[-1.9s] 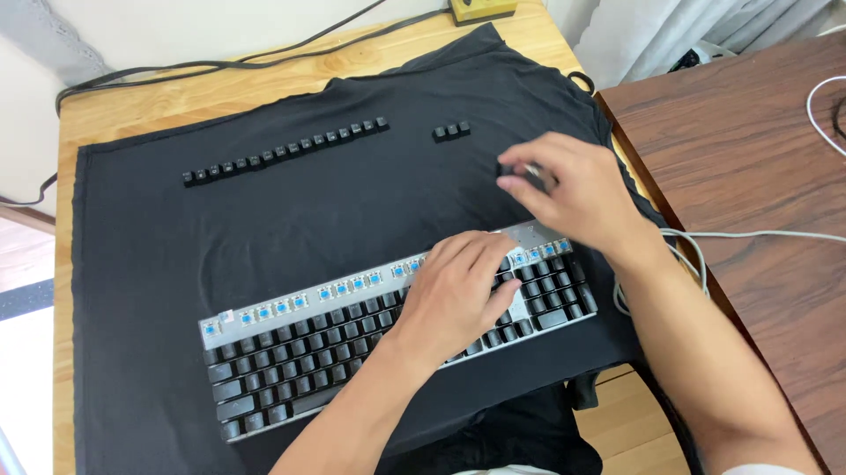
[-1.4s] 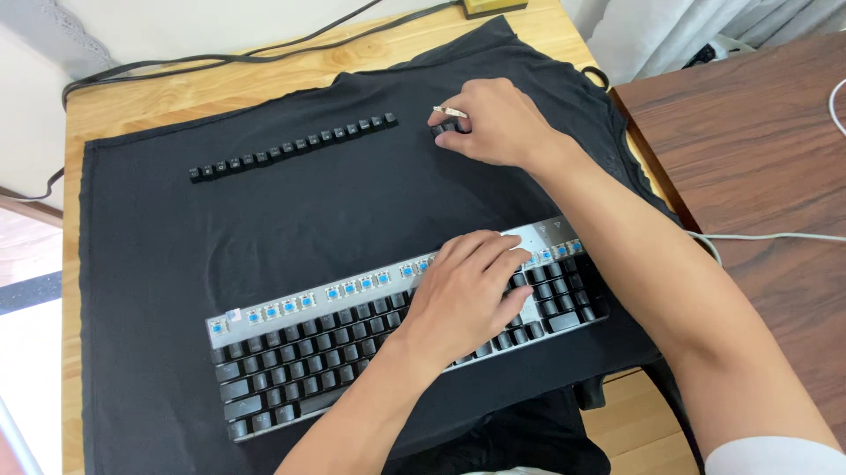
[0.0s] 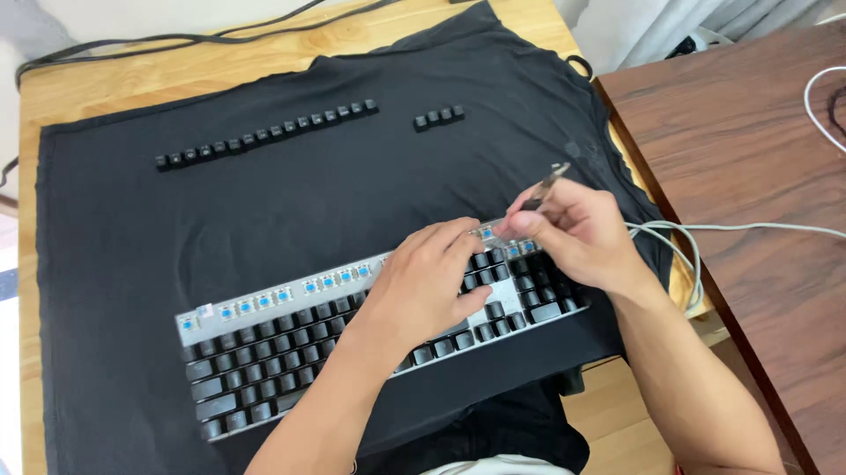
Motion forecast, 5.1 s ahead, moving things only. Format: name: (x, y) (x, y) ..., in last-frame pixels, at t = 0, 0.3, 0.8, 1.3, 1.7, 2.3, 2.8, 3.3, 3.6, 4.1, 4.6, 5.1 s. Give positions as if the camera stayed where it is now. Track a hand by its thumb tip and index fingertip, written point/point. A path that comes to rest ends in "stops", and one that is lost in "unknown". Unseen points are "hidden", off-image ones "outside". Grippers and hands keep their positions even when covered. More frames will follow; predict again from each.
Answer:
wire keycap puller: (535, 201) (523, 254) (528, 251) (521, 253) (562, 243) (535, 250) (550, 251) (553, 261) (554, 226) (440, 107) (429, 115) (467, 95)
small black keycap: hidden hidden hidden hidden (516, 253) (496, 249) (500, 250) (500, 242) (504, 211) (418, 112) (406, 127) (406, 126)
left hand: (480, 291)/(476, 249) (481, 290)/(475, 252) (478, 293)/(471, 255) (480, 292)/(473, 255) (480, 294)/(475, 252) (499, 257)/(496, 238) (500, 269)/(497, 236) (493, 253)/(499, 229) (479, 244)/(485, 221) (486, 262)/(487, 255) stops
right hand: (509, 219)/(505, 212) (496, 255)/(500, 250) (496, 259)/(501, 254) (503, 250)/(496, 250) (531, 241)/(531, 244) (509, 245)/(511, 244) (515, 237)/(521, 245) (505, 244)/(505, 234) (504, 216)/(501, 199) (415, 124)/(406, 105) (412, 133)/(405, 116) (502, 127)/(456, 99)

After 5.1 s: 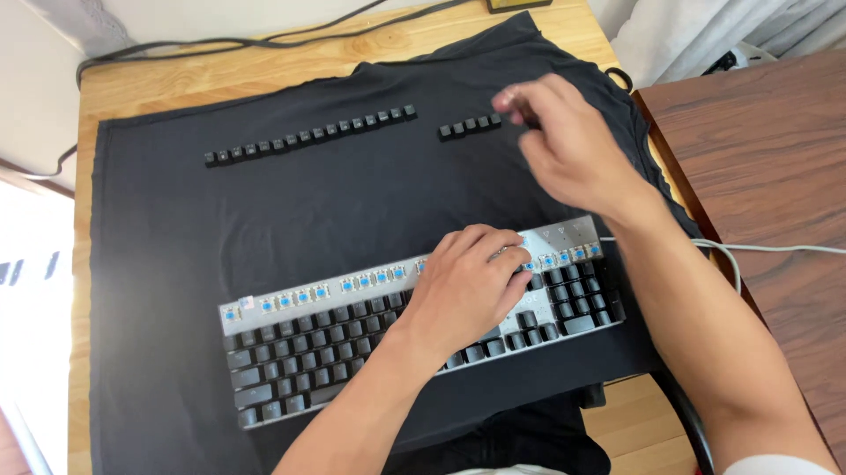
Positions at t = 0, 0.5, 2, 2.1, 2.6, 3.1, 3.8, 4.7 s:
wire keycap puller: (513, 104) (577, 205) (546, 272) (549, 274) (582, 261) (539, 282) (556, 278) hidden
small black keycap: hidden hidden hidden hidden (537, 262) (497, 279) (501, 269) (509, 202)
left hand: (525, 274)/(522, 260) (522, 289)/(518, 249) (497, 290)/(495, 266) (498, 290)/(496, 266) (501, 290)/(498, 264) (506, 284)/(498, 269) (498, 281)/(498, 236) (501, 280)/(502, 241)
right hand: (546, 136)/(502, 107) (565, 210)/(550, 199) (518, 266)/(510, 267) (516, 265)/(508, 265) (543, 256)/(549, 262) (503, 277)/(502, 274) (515, 258)/(508, 263) (507, 202)/(500, 191)

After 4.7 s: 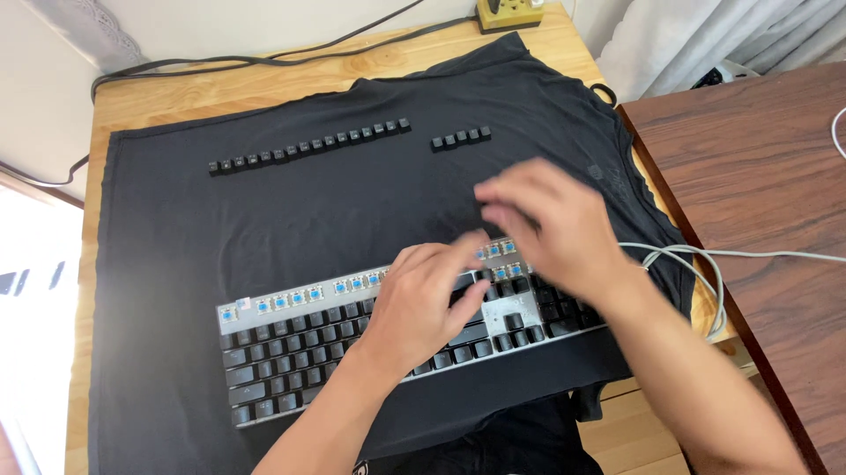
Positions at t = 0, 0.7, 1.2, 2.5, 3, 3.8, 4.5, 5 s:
wire keycap puller: hidden (428, 141) (443, 122) (506, 266) (515, 283) (511, 279) (504, 278) (507, 273)
small black keycap: (486, 205) (419, 148) stops
small black keycap: hidden hidden hidden hidden (487, 275) (477, 275) (467, 276) (466, 269)
left hand: (483, 281)/(483, 243) (480, 291)/(482, 274) (483, 293)/(490, 279) (464, 275)/(468, 270) (463, 277)/(465, 272) (464, 277)/(466, 273) (478, 279)/(473, 269) (477, 279)/(473, 246)
right hand: (487, 206)/(480, 196) (429, 151)/(420, 139) (462, 146)/(434, 127) (488, 268)/(482, 269) (491, 280)/(483, 266) (489, 271)/(484, 273) (478, 272)/(476, 270) (476, 264)/(479, 266)

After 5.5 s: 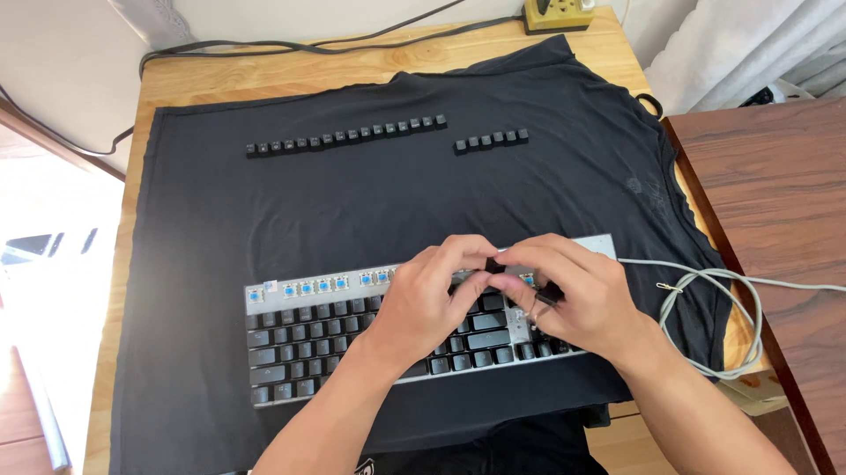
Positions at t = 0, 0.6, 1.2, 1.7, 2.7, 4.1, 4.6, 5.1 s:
wire keycap puller: (546, 297) (486, 122) (459, 130) (487, 169) (545, 204) stops
small black keycap: (494, 265) (463, 138) (446, 148) stops
wide black backspace keycap: hidden (485, 285) (485, 285) (485, 285) (485, 285) (475, 286) (483, 279) (478, 266)
left hand: (494, 274)/(497, 249) (496, 287)/(499, 264) (492, 290)/(500, 270) (486, 296)/(480, 276) (472, 301)/(468, 285) (475, 299)/(463, 282) (491, 294)/(467, 275) (473, 280)/(480, 261)
right hand: (498, 267)/(498, 259) (460, 151)/(459, 133) (449, 152)/(449, 141) (495, 178)/(486, 166) (491, 304)/(495, 284) (486, 284)/(512, 279) (496, 270)/(514, 279) (494, 264)/(509, 272)

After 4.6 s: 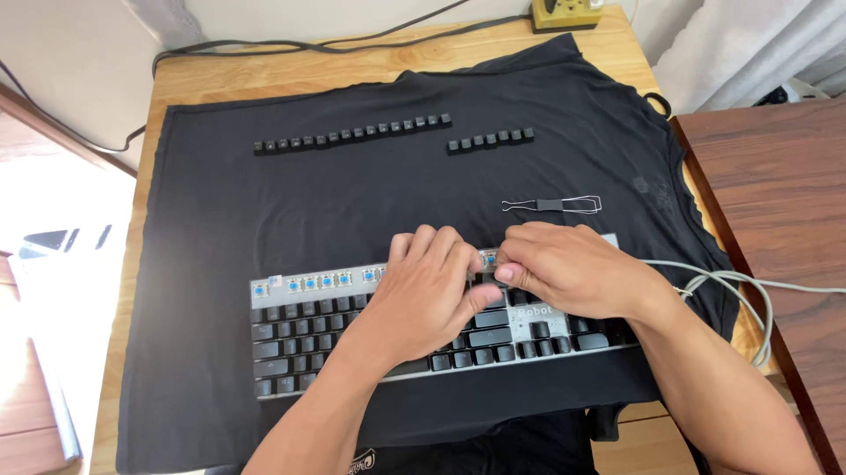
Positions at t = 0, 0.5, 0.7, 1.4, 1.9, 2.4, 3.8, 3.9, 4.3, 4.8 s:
wire keycap puller: (550, 205) (550, 205) (550, 205) (550, 205) (552, 203) (539, 190) (475, 288) (474, 286) (479, 293) (488, 296)
wide black backspace keycap: (486, 278) (482, 265) (434, 197) (436, 149) stops
left hand: (494, 294)/(470, 274) (477, 279)/(484, 260) (432, 209)/(431, 195) (421, 159)/(423, 141) (423, 158)/(419, 134) (494, 323)/(488, 275) (444, 300)/(448, 278) (444, 300)/(448, 277) (444, 299)/(448, 277) (468, 302)/(451, 283)
right hand: (499, 270)/(518, 279) (498, 263)/(513, 271) (496, 263)/(510, 269) (498, 262)/(504, 269) (543, 198)/(540, 187) (545, 195)/(554, 193) (459, 301)/(455, 289) (455, 299)/(456, 288) (461, 297)/(463, 294) (460, 308)/(458, 288)

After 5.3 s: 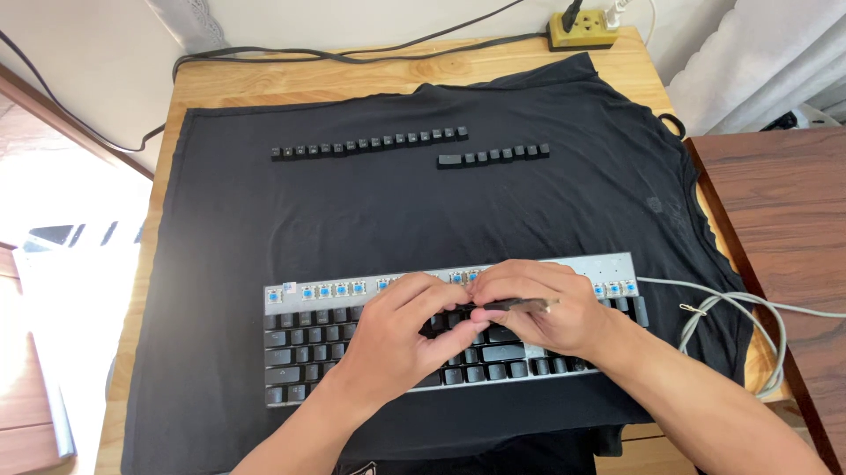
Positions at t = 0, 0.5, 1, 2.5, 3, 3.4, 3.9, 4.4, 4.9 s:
wire keycap puller: (506, 305) (506, 281) (523, 258) (476, 252) (473, 301) (465, 303) (470, 314) (479, 337) (483, 331)
small black keycap: (464, 307) (463, 295) (413, 196) (428, 162) stops
left hand: (481, 319)/(469, 304) (462, 297)/(464, 291) (413, 203)/(419, 185) (456, 336)/(435, 296) (456, 342)/(439, 298) (456, 346)/(439, 299) (454, 343)/(437, 300) (456, 332)/(438, 312) (463, 331)/(444, 327)
right hand: (477, 317)/(477, 302) (477, 288)/(481, 268) (498, 264)/(502, 254) (460, 272)/(456, 268) (457, 312)/(451, 306) (459, 310)/(452, 298) (472, 296)/(460, 301) (460, 341)/(456, 329) (456, 338)/(458, 324)

